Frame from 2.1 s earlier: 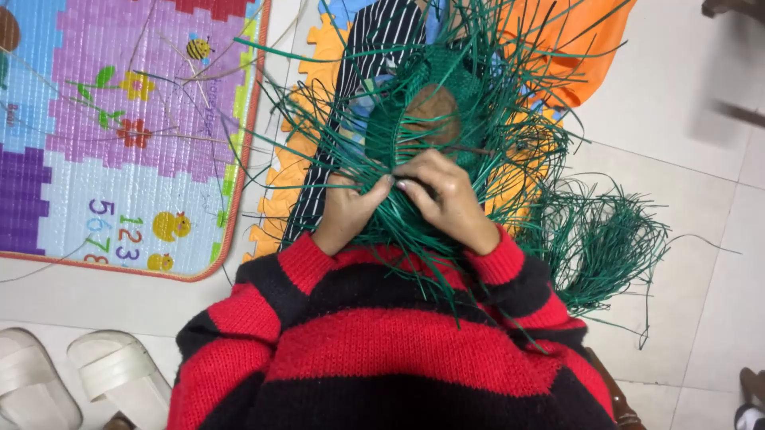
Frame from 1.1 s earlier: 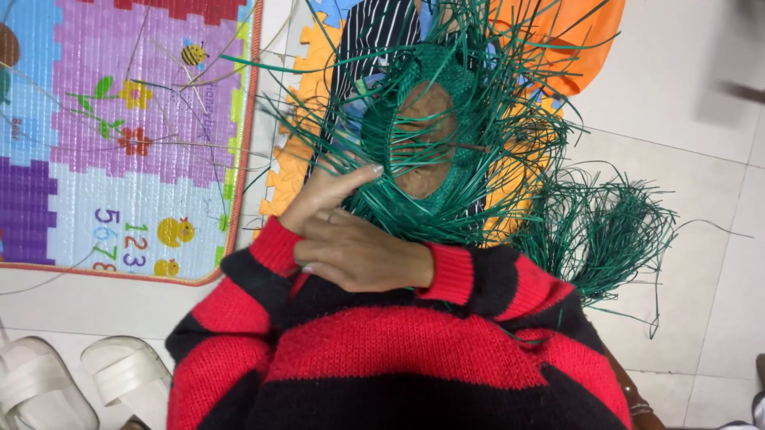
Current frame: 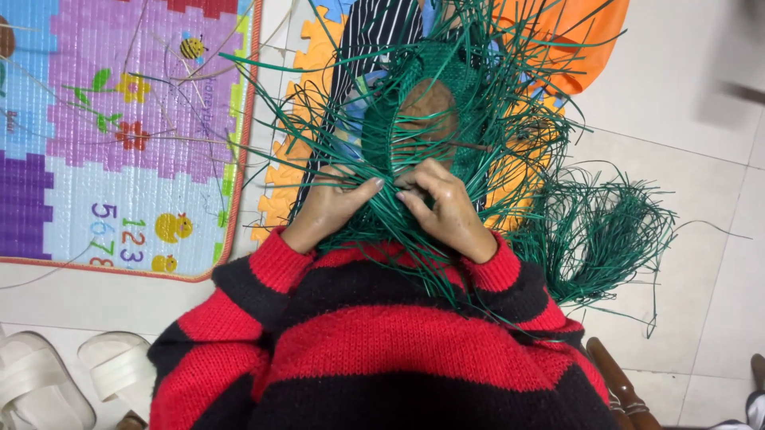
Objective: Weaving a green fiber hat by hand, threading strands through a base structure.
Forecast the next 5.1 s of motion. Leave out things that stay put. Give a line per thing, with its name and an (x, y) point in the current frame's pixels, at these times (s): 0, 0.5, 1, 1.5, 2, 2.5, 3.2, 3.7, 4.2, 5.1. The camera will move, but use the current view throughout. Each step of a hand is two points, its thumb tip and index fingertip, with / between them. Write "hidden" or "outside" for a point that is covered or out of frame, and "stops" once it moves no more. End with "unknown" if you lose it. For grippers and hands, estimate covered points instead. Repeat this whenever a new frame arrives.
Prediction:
left hand: (386, 173)/(375, 182) (379, 180)/(380, 187) (383, 183)/(385, 179) (385, 183)/(385, 178) (386, 179)/(385, 174) (385, 178)/(385, 175) (387, 180)/(383, 182) (395, 171)/(391, 166) (387, 173)/(379, 181) (379, 182)/(369, 186)
right hand: (397, 195)/(395, 184) (376, 182)/(376, 180) (399, 197)/(404, 199) (398, 203)/(403, 204) (398, 198)/(410, 195) (378, 159)/(390, 164) (383, 172)/(389, 164) (395, 169)/(399, 167) outside (389, 190)/(389, 179)

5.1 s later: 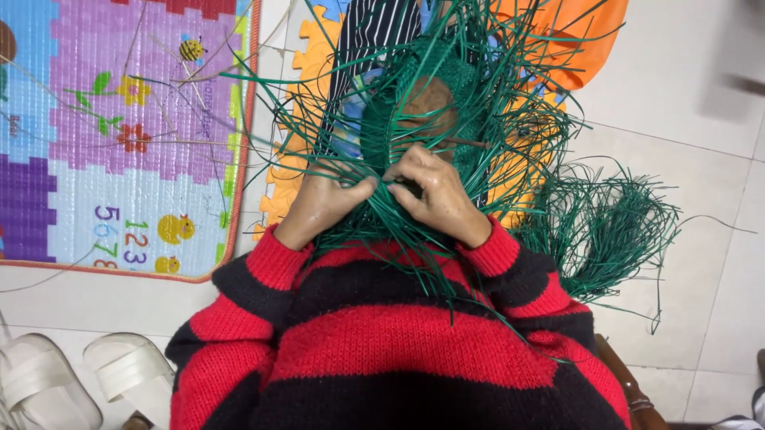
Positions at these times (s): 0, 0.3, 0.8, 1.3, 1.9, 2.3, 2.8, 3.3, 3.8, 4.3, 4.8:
left hand: (376, 181)/(367, 185) (377, 171)/(369, 179) (381, 159)/(375, 174) (373, 177)/(373, 177) (385, 171)/(376, 183) (374, 183)/(375, 193) (373, 183)/(372, 185) (367, 182)/(366, 188) (367, 191)/(360, 200) (366, 187)/(367, 196) (375, 190)/(374, 188)
right hand: (386, 189)/(386, 178) (390, 186)/(390, 176) (393, 186)/(391, 172) (396, 189)/(391, 170) (396, 192)/(389, 171) (390, 200)/(406, 179) (384, 198)/(375, 180) (382, 189)/(369, 187) (358, 188)/(356, 181) (374, 189)/(380, 185) (381, 218)/(375, 209)

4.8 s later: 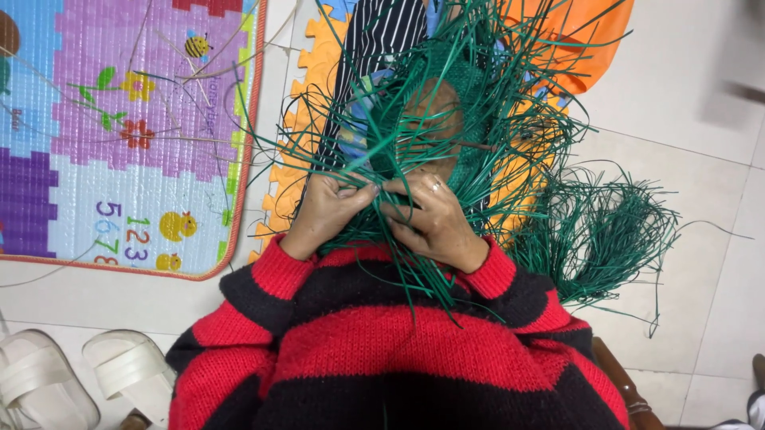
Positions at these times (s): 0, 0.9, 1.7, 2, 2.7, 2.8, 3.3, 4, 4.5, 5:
left hand: (380, 190)/(378, 188) (377, 184)/(376, 182) (371, 188)/(353, 203) (374, 186)/(369, 189) (373, 186)/(369, 185) (367, 187)/(362, 190) (370, 185)/(367, 190) (376, 186)/(377, 186) stops
right hand: (386, 217)/(380, 209) (388, 202)/(393, 190) (347, 173)/(366, 167) (379, 191)/(387, 184) (356, 172)/(371, 176) (354, 172)/(366, 176) (366, 177)/(368, 166) (378, 173)/(383, 177) (382, 215)/(384, 215) (393, 196)/(407, 189)

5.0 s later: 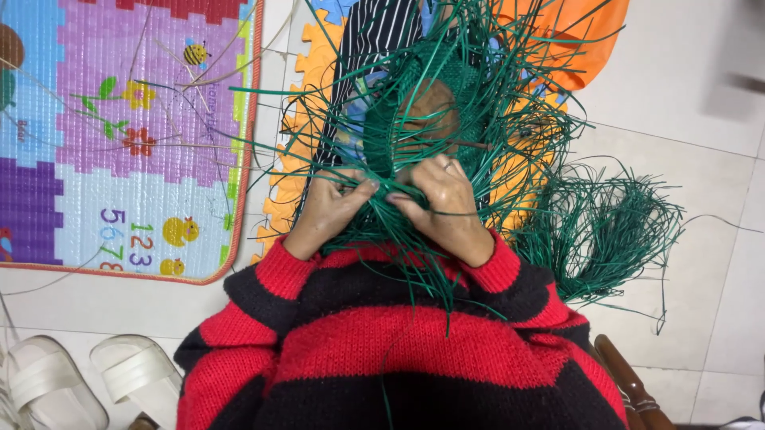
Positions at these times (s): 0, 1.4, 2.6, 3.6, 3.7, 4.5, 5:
right hand: (389, 197)/(403, 189) (381, 200)/(388, 195) (401, 178)/(401, 174) (382, 191)/(386, 180) (383, 203)/(391, 194) (408, 192)/(411, 186) (413, 180)/(415, 136)

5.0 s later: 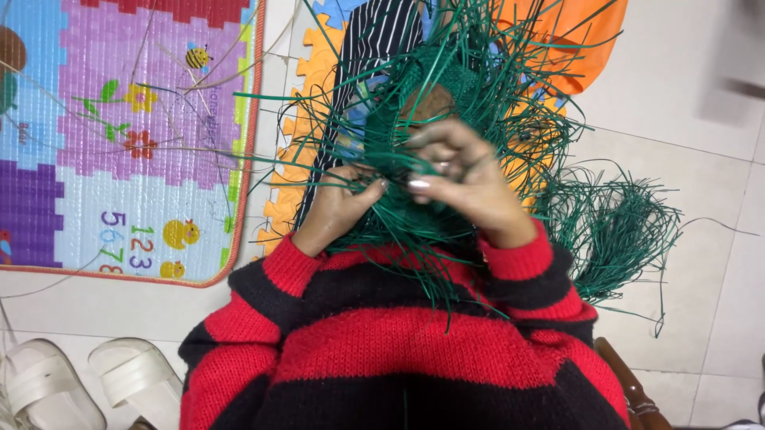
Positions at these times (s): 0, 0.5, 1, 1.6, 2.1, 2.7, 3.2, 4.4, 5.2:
left hand: (385, 181)/(383, 181) (398, 181)/(383, 186) (372, 154)/(366, 160) (90, 11)/(30, 22) (360, 207)/(348, 189) (365, 187)/(362, 193) (363, 196)/(364, 200) (368, 203)/(369, 200) (369, 193)/(371, 192)
right hand: (415, 183)/(417, 140) (625, 144)/(653, 166) (391, 214)/(397, 203) (390, 199)/(395, 196) (380, 203)/(381, 189) (380, 196)/(376, 182) (374, 193)/(370, 187) (373, 215)/(374, 215) (380, 206)/(391, 212)

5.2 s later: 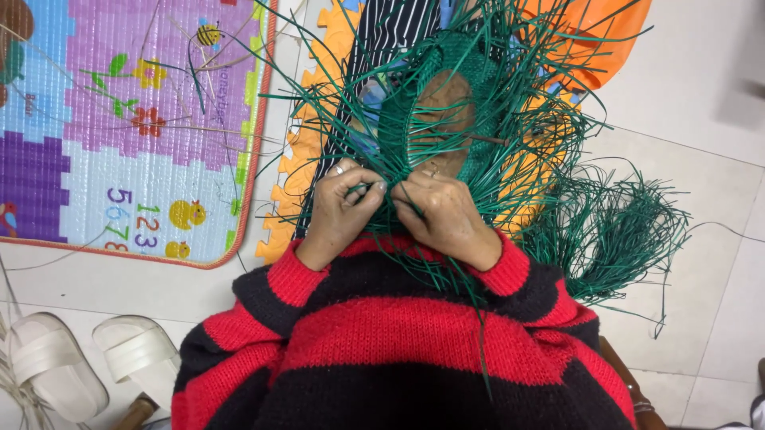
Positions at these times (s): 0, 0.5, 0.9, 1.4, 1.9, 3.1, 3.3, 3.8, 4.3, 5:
left hand: (381, 183)/(383, 183) (375, 186)/(369, 184) (374, 183)/(369, 186) (380, 183)/(382, 183) (380, 182)/(379, 187) (376, 183)/(371, 183) (376, 178)/(376, 175) (403, 180)/(381, 184) (412, 162)/(401, 163) (403, 159)/(392, 172)
right hand: (392, 198)/(404, 204) (372, 179)/(386, 175) (377, 182)/(379, 177) (387, 235)/(408, 236) (404, 200)/(400, 193) (387, 193)/(391, 170) (535, 267)/(525, 199) (425, 186)/(418, 179) (425, 166)/(424, 165) (414, 161)/(410, 152)

